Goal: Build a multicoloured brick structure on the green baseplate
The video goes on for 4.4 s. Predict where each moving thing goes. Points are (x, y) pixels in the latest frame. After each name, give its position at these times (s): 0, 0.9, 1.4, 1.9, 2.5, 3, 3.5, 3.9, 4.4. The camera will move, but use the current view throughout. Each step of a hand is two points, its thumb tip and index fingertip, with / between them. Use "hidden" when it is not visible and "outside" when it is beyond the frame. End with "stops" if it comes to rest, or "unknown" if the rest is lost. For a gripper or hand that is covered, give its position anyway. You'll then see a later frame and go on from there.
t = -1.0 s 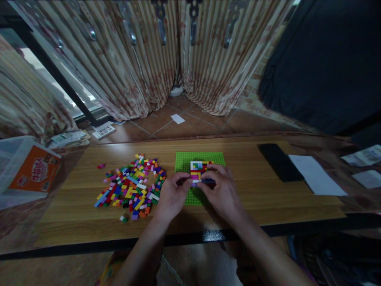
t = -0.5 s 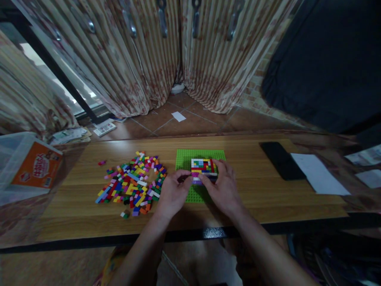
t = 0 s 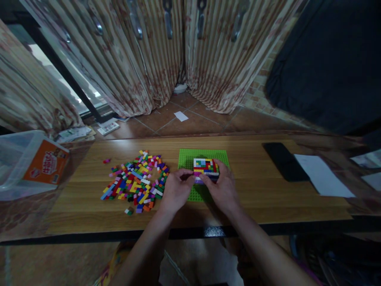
left hand: (195, 177)/(196, 176) (195, 173)/(198, 171) (203, 174)/(198, 172) (192, 176)/(199, 174) (135, 172)/(138, 170) (149, 178)/(154, 177) (151, 169)/(153, 172) (149, 172)/(152, 169) (142, 178)/(149, 174)
right hand: (202, 174)/(214, 160) (223, 163)/(223, 160) (215, 168)/(218, 163) (212, 169)/(217, 164) (210, 169)/(218, 164) (210, 170)/(218, 164) (210, 169)/(217, 163) stops

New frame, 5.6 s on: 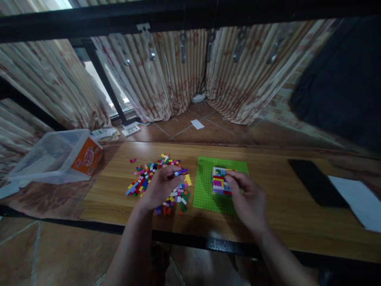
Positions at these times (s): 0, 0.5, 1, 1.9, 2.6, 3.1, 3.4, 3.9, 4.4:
long light blue brick: (177, 173) (201, 175) (205, 177) (203, 177) (174, 171) (169, 171) (170, 171) (175, 172) (177, 172)
dark purple brick: (183, 172) (207, 173) (212, 175) (211, 175) (180, 169) (175, 171) (176, 171) (181, 171) (183, 172)
left hand: (186, 178)/(186, 176) (212, 179)/(210, 176) (216, 181)/(214, 189) (214, 179)/(211, 189) (183, 172)/(179, 181) (176, 173)/(172, 182) (176, 172)/(172, 184) (180, 175)/(179, 181) (183, 174)/(180, 181)
right hand: (230, 178)/(225, 176) (213, 180)/(210, 186) (216, 178)/(214, 191) (217, 181)/(212, 194) (189, 184)/(191, 194) (184, 180)/(188, 189) (189, 178)/(185, 183) (183, 178)/(181, 183) (184, 177)/(185, 185)

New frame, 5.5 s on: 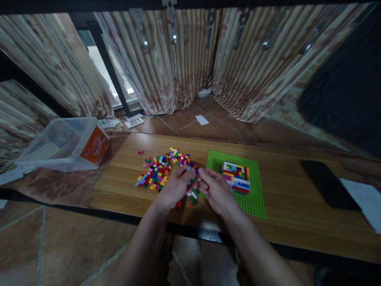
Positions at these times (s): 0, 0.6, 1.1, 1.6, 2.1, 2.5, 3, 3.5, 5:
long light blue brick: (189, 168) (188, 168) (189, 167) (191, 167) (185, 165) hidden hidden hidden (179, 170)
left hand: (198, 169)/(197, 180) (198, 169)/(196, 177) (186, 169)/(186, 175) (196, 168)/(194, 177) (189, 167)/(187, 176) (178, 169)/(177, 176) (180, 166)/(180, 170) (193, 171)/(196, 174) (171, 165)/(174, 166)
right hand: (199, 169)/(200, 178) (197, 171)/(196, 175) (191, 178)/(187, 172) (195, 169)/(194, 180) (194, 169)/(196, 183) (197, 171)/(192, 173) (233, 169)/(236, 160) (234, 192)/(231, 167) (177, 205)/(177, 204)

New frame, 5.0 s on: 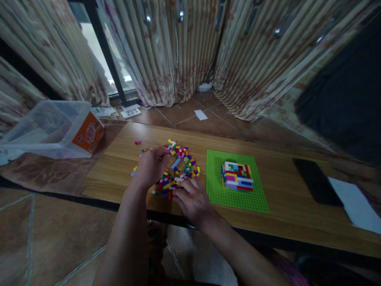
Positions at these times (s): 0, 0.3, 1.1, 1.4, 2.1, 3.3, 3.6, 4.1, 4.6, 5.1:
small orange brick: (170, 195) (192, 190) (257, 173) (248, 179) (231, 183) (229, 178) stops
left hand: (169, 157)/(172, 158) (170, 156)/(172, 157) (220, 176)/(223, 177) (223, 178)/(226, 179) (228, 183)/(228, 188) (215, 164)/(212, 174) (184, 144)/(185, 155) (162, 142)/(164, 151) (154, 142)/(157, 148) (140, 139)/(144, 145)
right hand: (173, 196)/(173, 196) (176, 190)/(176, 190) (259, 175)/(255, 172) (251, 181)/(246, 181) (235, 184)/(232, 184) (250, 177)/(247, 176) (220, 192)/(215, 193) (194, 195)/(192, 194) (193, 189)/(189, 190) (188, 185)/(183, 183)

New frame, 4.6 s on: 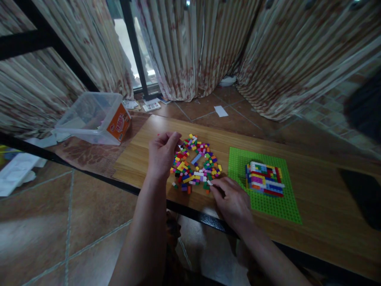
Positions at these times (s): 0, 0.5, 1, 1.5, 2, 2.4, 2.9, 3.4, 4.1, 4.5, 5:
small pale pink brick: hidden hidden hidden hidden hidden hidden hidden hidden (192, 133) (274, 188) (269, 185)
left hand: (180, 134)/(183, 140) (169, 130)/(171, 136) (151, 125)/(155, 132) (110, 137)/(111, 137) (103, 141)/(102, 139) (107, 140)/(105, 139) (107, 141)/(104, 139) (111, 140)/(109, 138) (125, 136)/(122, 131) (225, 147)/(223, 149) (261, 179)/(253, 175)
right hand: (213, 186)/(209, 186) (210, 182)/(204, 179) (203, 177)/(200, 170) (189, 165)/(186, 164) (176, 150)/(166, 151) (176, 147)/(168, 150) (161, 143)/(161, 144) (190, 138)/(188, 140) (190, 141)/(189, 142) (276, 190)/(271, 186) (270, 188)/(265, 174)

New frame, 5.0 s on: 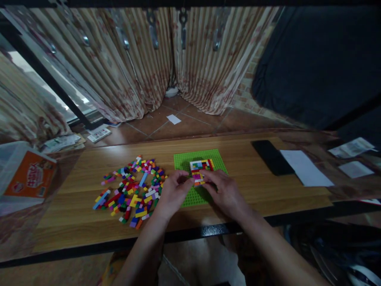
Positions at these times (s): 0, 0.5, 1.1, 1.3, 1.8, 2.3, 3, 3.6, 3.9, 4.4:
small white brick: hidden hidden (162, 198) (162, 198) (162, 198) (162, 198) (161, 200) (167, 196) (185, 186) (170, 201)
left hand: (195, 179)/(191, 177) (201, 181)/(194, 177) (200, 181)/(194, 176) (199, 181)/(194, 176) (193, 175)/(192, 176) (155, 161)/(156, 164) (126, 167)/(127, 170) (155, 173)/(157, 174) (169, 176)/(171, 177) (143, 167)/(142, 171)
right hand: (204, 183)/(197, 174) (202, 183)/(197, 174) (206, 181)/(201, 173) (206, 181)/(201, 173) (215, 173)/(212, 169) (191, 195)/(185, 196) (162, 203)/(163, 205) (169, 199)/(166, 202) (188, 189)/(182, 187) (172, 204)/(167, 206)

